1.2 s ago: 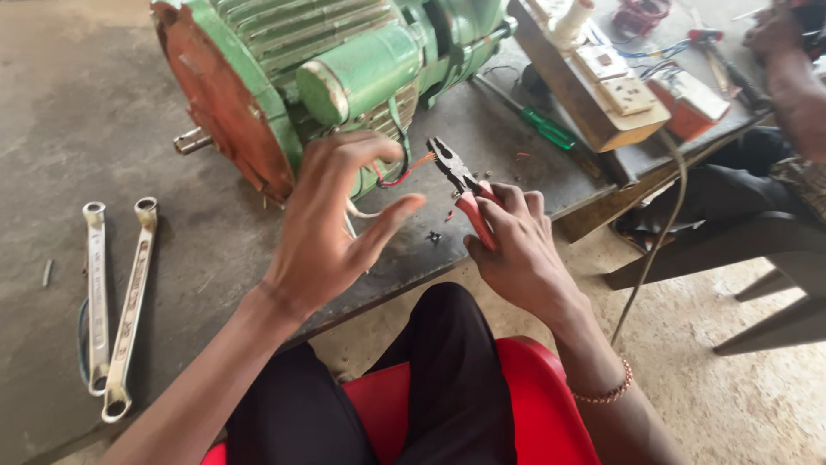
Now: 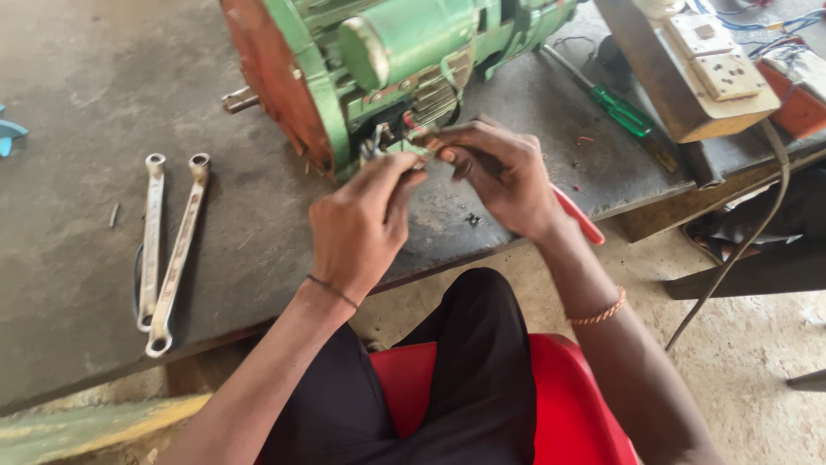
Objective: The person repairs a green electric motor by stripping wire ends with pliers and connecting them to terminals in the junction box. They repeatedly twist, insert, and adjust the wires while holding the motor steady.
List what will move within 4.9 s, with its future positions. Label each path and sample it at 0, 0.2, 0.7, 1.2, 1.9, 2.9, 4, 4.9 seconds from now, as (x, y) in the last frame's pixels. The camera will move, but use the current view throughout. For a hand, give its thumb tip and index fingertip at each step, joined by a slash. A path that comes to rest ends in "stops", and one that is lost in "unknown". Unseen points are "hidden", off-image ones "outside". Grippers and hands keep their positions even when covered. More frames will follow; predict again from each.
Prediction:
motor lead wires with stripped copper ends: (418, 149) (422, 148) (433, 174) (442, 170) (444, 172) (438, 177) (439, 181) (434, 176)
left hand: (413, 173)/(415, 159) (415, 171)/(423, 147) (402, 194)/(441, 169) (437, 194)/(444, 168) (425, 198)/(448, 169) (431, 201)/(441, 174) (418, 205)/(436, 182) (420, 184)/(437, 168)
right hand: (451, 155)/(430, 137) (446, 181)/(434, 164) (458, 194)/(452, 185) (473, 179)/(463, 168) (461, 166)/(453, 165) (459, 205)/(458, 178) (453, 191)/(458, 197) (533, 238)/(555, 194)

